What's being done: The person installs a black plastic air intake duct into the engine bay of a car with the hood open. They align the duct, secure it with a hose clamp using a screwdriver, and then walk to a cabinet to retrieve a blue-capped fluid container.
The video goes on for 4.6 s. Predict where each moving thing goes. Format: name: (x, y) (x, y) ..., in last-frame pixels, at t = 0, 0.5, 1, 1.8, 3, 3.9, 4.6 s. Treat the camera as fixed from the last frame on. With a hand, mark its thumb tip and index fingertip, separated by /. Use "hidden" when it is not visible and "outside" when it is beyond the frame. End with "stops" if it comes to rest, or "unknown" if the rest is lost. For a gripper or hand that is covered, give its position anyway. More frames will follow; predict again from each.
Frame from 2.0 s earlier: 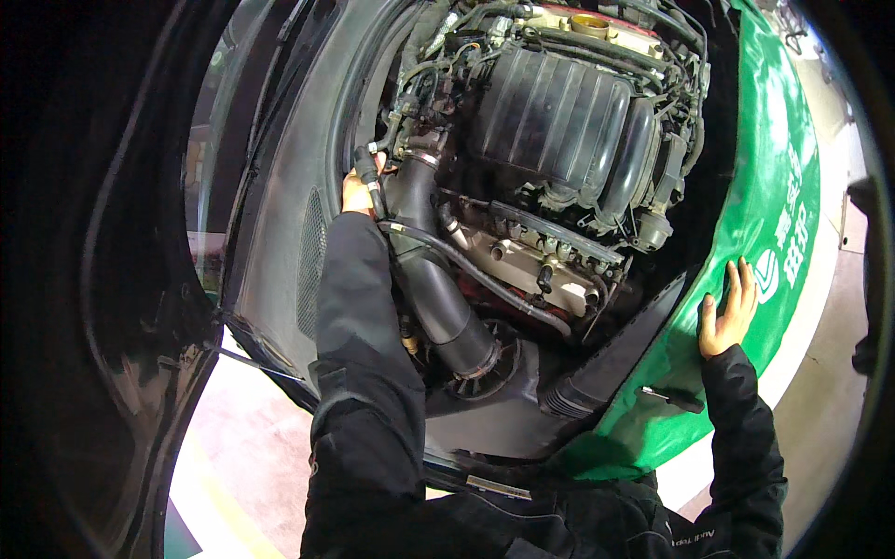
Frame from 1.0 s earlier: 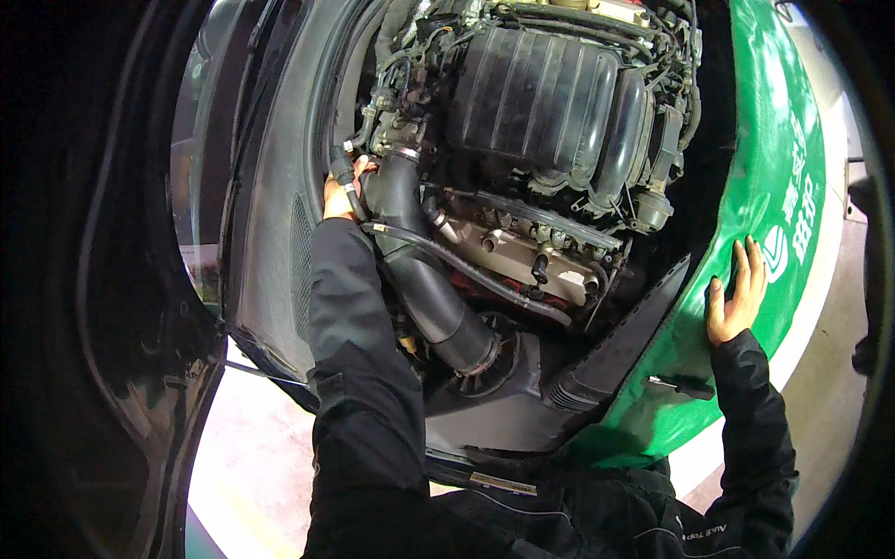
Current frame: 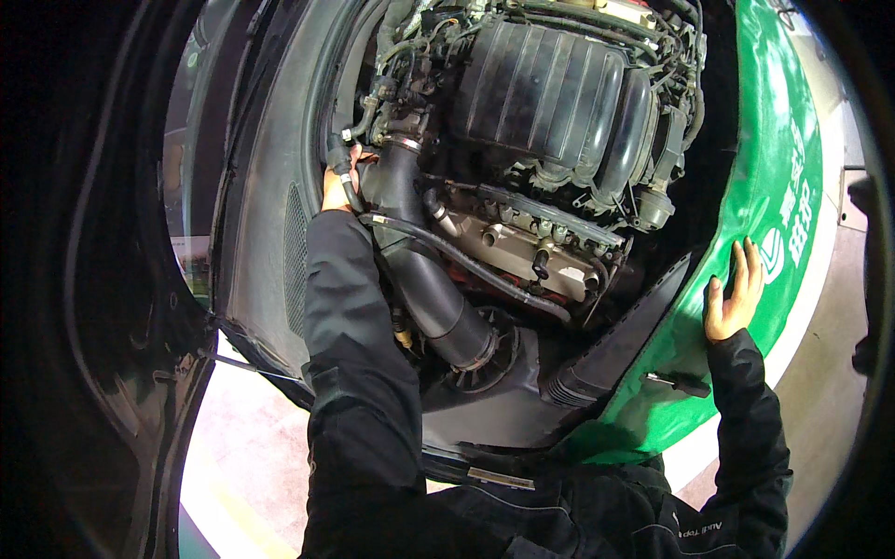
left hand: (357, 146)/(368, 152) (359, 145)/(364, 150) (362, 141)/(369, 149) (360, 141)/(372, 153) (396, 209)/(359, 199) (528, 269)/(521, 269) (521, 270)/(523, 266)

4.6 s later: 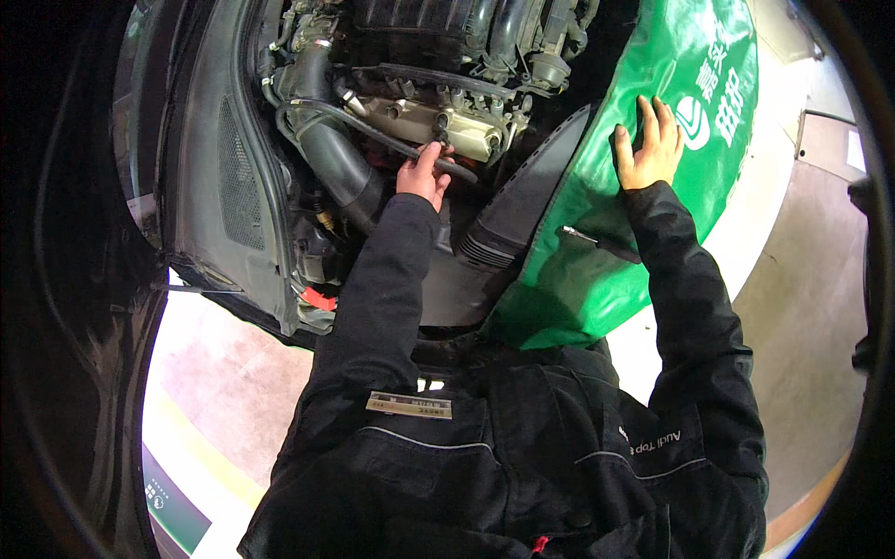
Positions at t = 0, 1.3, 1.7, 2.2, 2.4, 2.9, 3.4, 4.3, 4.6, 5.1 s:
thin black rubber hose: (386, 138) (382, 142) (386, 137) (388, 132) (388, 133) (391, 127) (392, 126) (382, 117) stops
left hand: (432, 146)/(435, 144) (446, 152)/(437, 153) (437, 157)/(438, 154) (423, 147)/(421, 151) (417, 147)/(417, 150) (427, 140)/(429, 145) (434, 142)/(434, 146) (437, 154)/(428, 123) (437, 153)/(425, 121) (438, 152)/(422, 135)

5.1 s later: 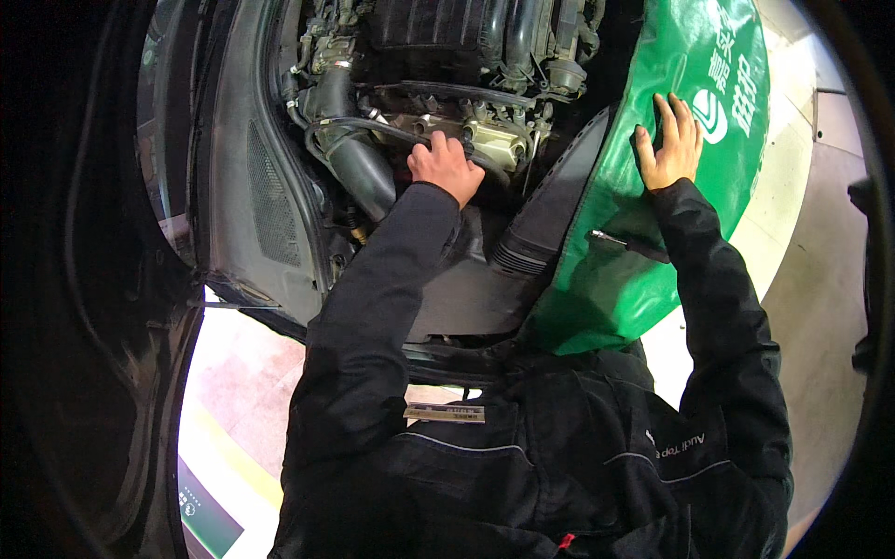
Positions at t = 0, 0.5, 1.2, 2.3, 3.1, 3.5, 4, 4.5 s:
black-handled screwdriver: (631, 246) (631, 246) (631, 246) (451, 251) (454, 242) (459, 234) (461, 235) (443, 247)
left hand: (466, 163)/(449, 148) (471, 160)/(456, 141) (373, 224)/(363, 213) (415, 242)/(404, 220) stops
right hand: (640, 128)/(658, 96) (639, 128)/(658, 96) (664, 162)/(674, 138) (463, 261)/(454, 240) (461, 251)/(452, 232) (462, 237)/(466, 215) (466, 241)/(468, 216) (466, 247)/(456, 247)

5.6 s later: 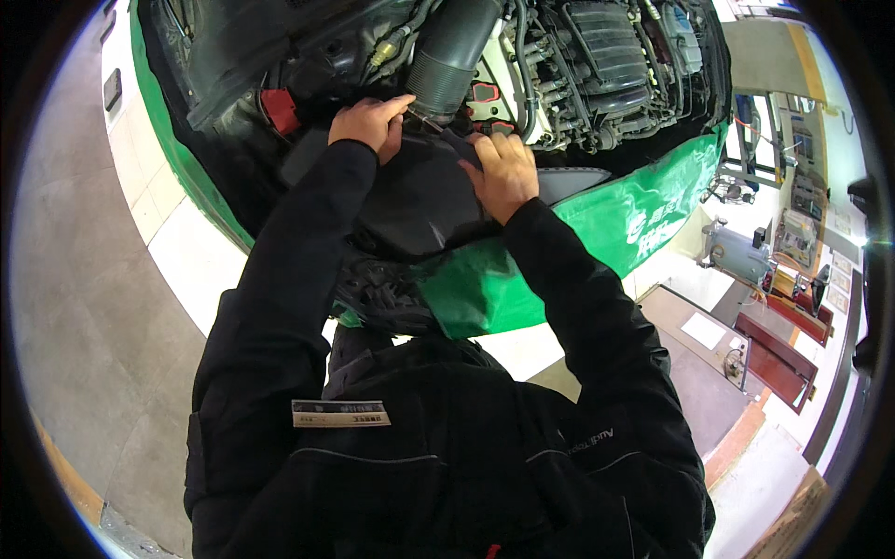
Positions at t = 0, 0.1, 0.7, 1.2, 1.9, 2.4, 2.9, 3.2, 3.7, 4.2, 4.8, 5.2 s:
black-handled screwdriver: (454, 140) (457, 139) (458, 144) (452, 137) (455, 144) (449, 134) (451, 142) (446, 136) (443, 135) (466, 140) outside outside
left hand: (397, 115)/(410, 96) (396, 115)/(409, 95) (396, 118)/(410, 97) (397, 117)/(411, 97) (398, 119)/(411, 97) (396, 120)/(409, 98) (394, 119)/(407, 96) (392, 118)/(406, 98) (394, 120)/(406, 97) (393, 130)/(398, 98) (489, 20)/outside (493, 22)/outside
right hand: (457, 157)/(481, 148) (459, 158)/(485, 149) (458, 154)/(476, 149) (464, 145)/(472, 157) (456, 136)/(466, 156) (459, 149)/(459, 132) (459, 140)/(452, 143) (457, 151)/(449, 127) (450, 142)/(448, 129) (469, 150)/(475, 141) outside outside

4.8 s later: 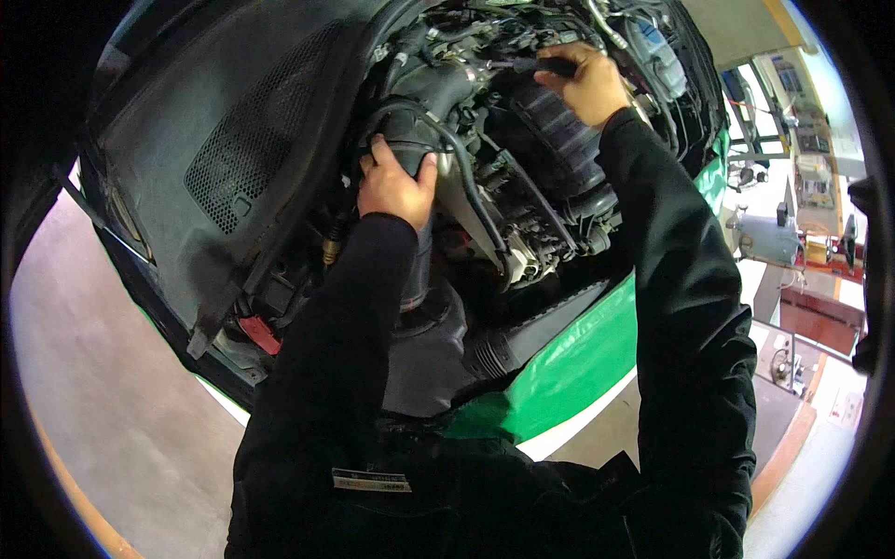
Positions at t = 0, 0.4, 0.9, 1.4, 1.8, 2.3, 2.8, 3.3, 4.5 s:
black-handled screwdriver: (534, 64) (507, 35) (504, 34) (500, 38) (505, 31) (502, 40) (504, 53) (508, 54) (506, 46)
left hand: (432, 157)/(375, 135) (435, 161)/(382, 137) (434, 162)/(381, 138) (436, 163)/(383, 139) (435, 150)/(404, 117) (439, 68)/(437, 51) (446, 68)/(446, 46) (456, 70)/(447, 51) (456, 71)/(449, 48)
right hand: (539, 76)/(542, 52) (511, 44)/(506, 23) (512, 43)/(499, 22) (488, 19)/(510, 27) (512, 39)/(506, 24) (508, 50)/(503, 31) (515, 62)/(514, 43) (516, 57)/(521, 42) (508, 30)/(517, 19)

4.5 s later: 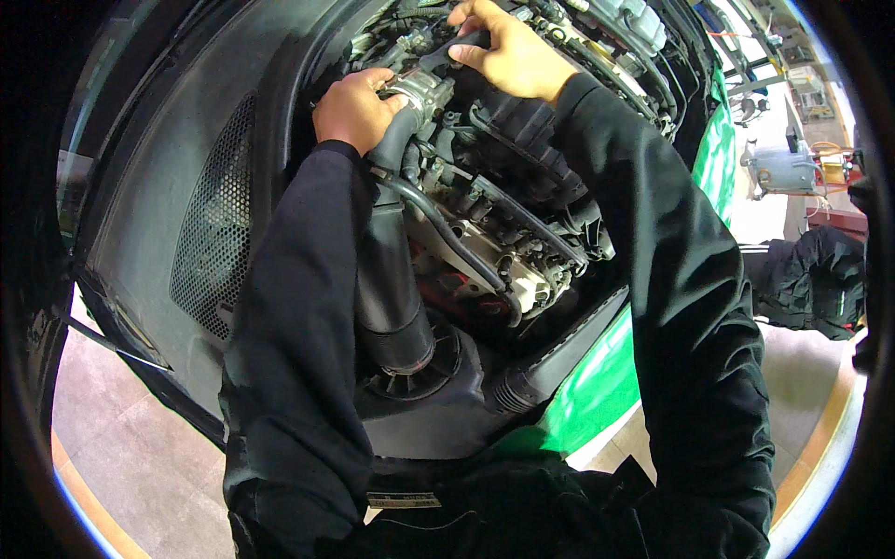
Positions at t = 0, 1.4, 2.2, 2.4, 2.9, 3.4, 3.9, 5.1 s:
black-handled screwdriver: (442, 56) (436, 49) (427, 61) (437, 67) (438, 71) (429, 71) (428, 71) (640, 344)
left hand: (402, 97)/(388, 72) (404, 97)/(391, 73) (409, 94)/(394, 76) (411, 88)/(395, 74) (409, 90)/(394, 74) (411, 89)/(395, 74) (407, 89)/(391, 80) (389, 217)/(305, 208)
right hand: (436, 37)/(445, 18) (439, 42)/(468, 41) (454, 61)/(436, 43) (435, 56)/(459, 51) (439, 70)/(447, 48) (419, 69)/(459, 56) (426, 74)/(460, 53) (631, 338)/(627, 346)

